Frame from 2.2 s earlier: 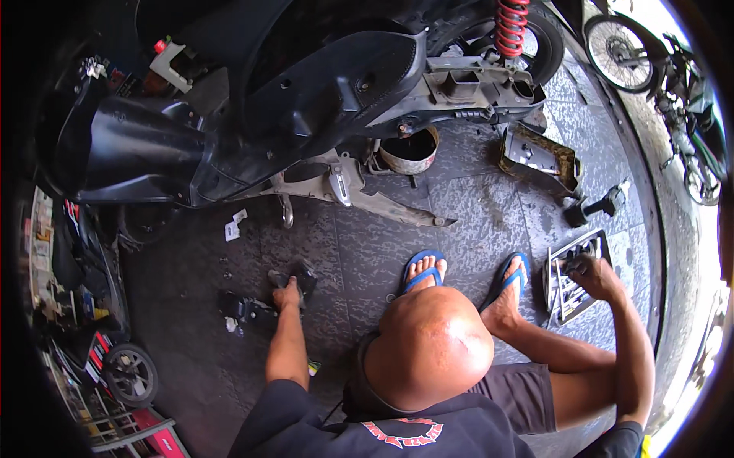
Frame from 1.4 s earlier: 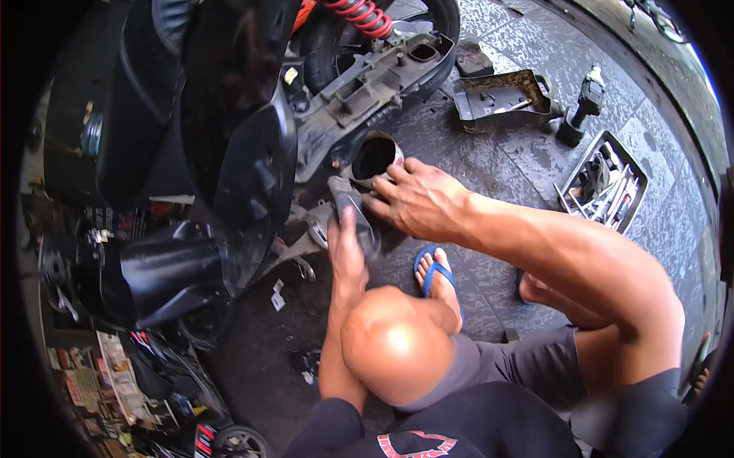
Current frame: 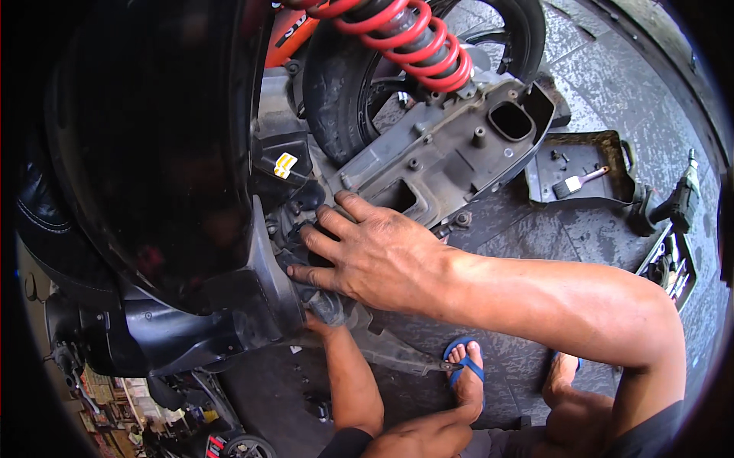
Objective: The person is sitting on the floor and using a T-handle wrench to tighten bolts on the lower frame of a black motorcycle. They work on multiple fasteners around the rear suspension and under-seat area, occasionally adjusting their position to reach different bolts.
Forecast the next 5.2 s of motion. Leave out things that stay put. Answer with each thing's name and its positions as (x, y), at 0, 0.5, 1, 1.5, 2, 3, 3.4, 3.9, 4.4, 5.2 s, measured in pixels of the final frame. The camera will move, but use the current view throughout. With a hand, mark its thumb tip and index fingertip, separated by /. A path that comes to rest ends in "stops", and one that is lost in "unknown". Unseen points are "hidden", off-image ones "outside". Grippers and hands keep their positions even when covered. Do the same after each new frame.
gray plastic engine cover: (318, 293) (313, 292) (326, 299) (328, 317) (328, 309) (334, 295) (332, 278) (312, 274) stops
left hand: (327, 254)/(285, 249) (315, 258)/(283, 253) (331, 286)/(312, 277) (326, 305)/(320, 291) (339, 303)/(316, 287) (322, 277)/(314, 272) (327, 274)/(319, 271) (351, 361)/(344, 347) (398, 362)/(397, 360) (449, 326)/(449, 326)
right hand: (340, 277)/(303, 266) (333, 276)/(300, 258) (344, 288)/(329, 276) (343, 296)/(327, 283) (360, 311)/(339, 279) (543, 376)/(546, 351) (531, 382)/(536, 353) (547, 344)/(551, 317) (572, 204)/(572, 194) (590, 178)/(584, 176)

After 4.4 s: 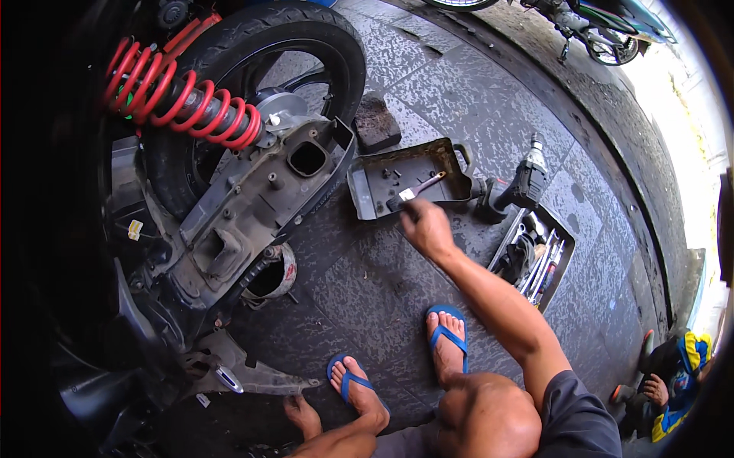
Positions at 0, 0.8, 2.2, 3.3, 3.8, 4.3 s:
T-handle socket wrench: hidden hidden (520, 284) (533, 309) (461, 384) (355, 428)
small metal bolt: hidden (413, 184) (385, 341) (308, 344) (258, 347) (250, 362)
left hand: (294, 392)/(294, 390) (323, 348)/(324, 348) (385, 341)/(386, 334) (298, 346)/(310, 348) (251, 348)/(263, 347) (236, 357)/(245, 361)
right hand: (405, 214)/(405, 204) (415, 187)/(412, 186) (502, 309)/(506, 305) (537, 293)/(526, 293) (533, 424)/(528, 396) (419, 453)/(410, 437)

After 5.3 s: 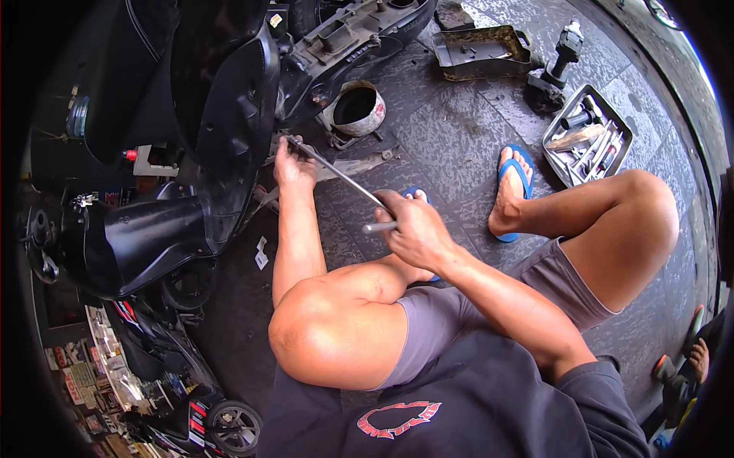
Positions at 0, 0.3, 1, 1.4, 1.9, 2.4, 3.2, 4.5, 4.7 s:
T-handle socket wrench: (346, 181) (326, 175) (317, 174) (315, 178) (309, 184) (317, 175) (311, 175) (315, 181) (315, 181)
left hand: (283, 135)/(292, 136) (275, 135)/(281, 129) (275, 129)/(282, 125) (275, 129)/(282, 128) (274, 132)/(285, 131) (342, 193)/(354, 211) (333, 187)/(342, 206) (343, 199)/(348, 213) (345, 199)/(349, 212)
right hand: (385, 211)/(382, 196) (356, 205)/(355, 191) (338, 205)/(340, 190) (330, 209)/(332, 199) (322, 211)/(325, 201) (332, 224)/(322, 238) (354, 258)/(344, 228) (368, 219)/(355, 244) (357, 235)/(370, 234)

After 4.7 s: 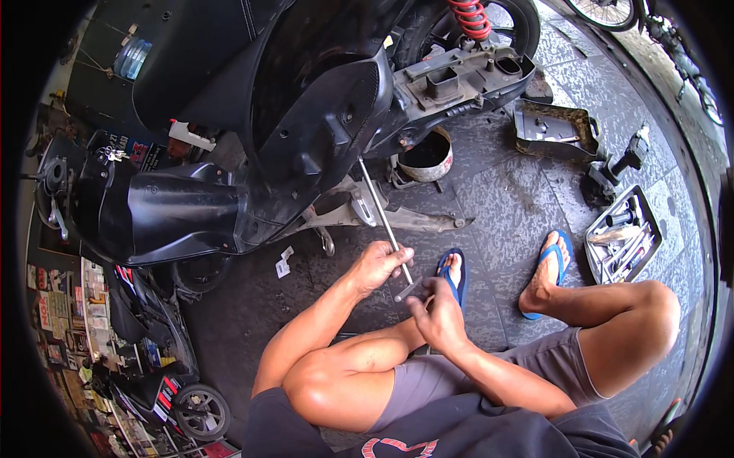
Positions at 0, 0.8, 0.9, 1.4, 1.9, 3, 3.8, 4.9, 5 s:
left hand: (412, 250)/(410, 263) (411, 242)/(408, 256) (409, 242)/(406, 256) (408, 226)/(406, 242) (405, 224)/(404, 237) (395, 218)/(394, 233) (397, 208)/(399, 223) (392, 205)/(392, 219) (391, 205)/(390, 219)
right hand: (414, 290)/(423, 289) (436, 261)/(402, 284) (434, 268)/(414, 292) (437, 253)/(413, 267) (424, 249)/(392, 255) (430, 249)/(404, 269) (405, 254)/(389, 251) (383, 281)/(414, 241) (382, 273)/(407, 240)

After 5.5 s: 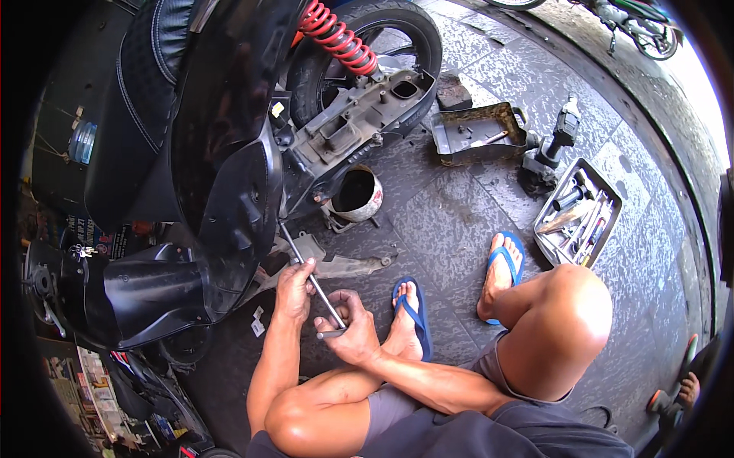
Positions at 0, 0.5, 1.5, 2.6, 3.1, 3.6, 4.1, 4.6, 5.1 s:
T-handle socket wrench: (312, 278) (311, 270) (434, 256) (361, 269) (323, 269) (322, 276) (342, 282) (334, 279) (342, 285)
left hand: (310, 259)/(313, 270) (311, 254)/(314, 266) (287, 184)/(281, 195) (280, 223)/(269, 214) (276, 225)/(285, 220) (291, 222)/(294, 220) (300, 216)/(303, 222) stops
right hand: (320, 320)/(334, 300) (331, 308)/(337, 295) (463, 310)/(462, 293) (400, 301)/(391, 282) (354, 305)/(350, 282) (340, 316)/(342, 288) (374, 297)/(380, 285) (332, 329)/(348, 289) (370, 286)/(351, 297)

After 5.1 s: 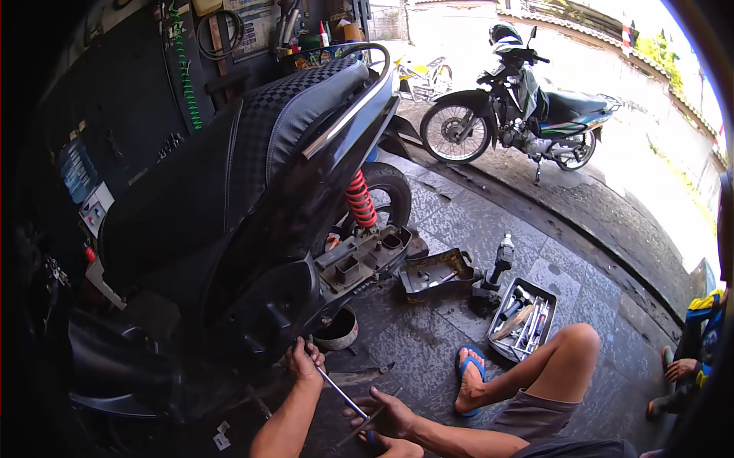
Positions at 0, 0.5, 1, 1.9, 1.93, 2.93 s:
T-handle socket wrench: (341, 393) (333, 381) (327, 384) (328, 391) (330, 394) (359, 392)
left hand: (299, 334)/(302, 339) (299, 334)/(303, 339) (295, 336)/(300, 337) (434, 413)/(420, 374) (436, 410)/(422, 373) (335, 333)/(311, 330)
right hand: (371, 388)/(351, 402) (350, 426)/(348, 389) (339, 413)/(349, 387) (359, 412)/(359, 415) (362, 412)/(362, 415) (378, 403)/(379, 418)

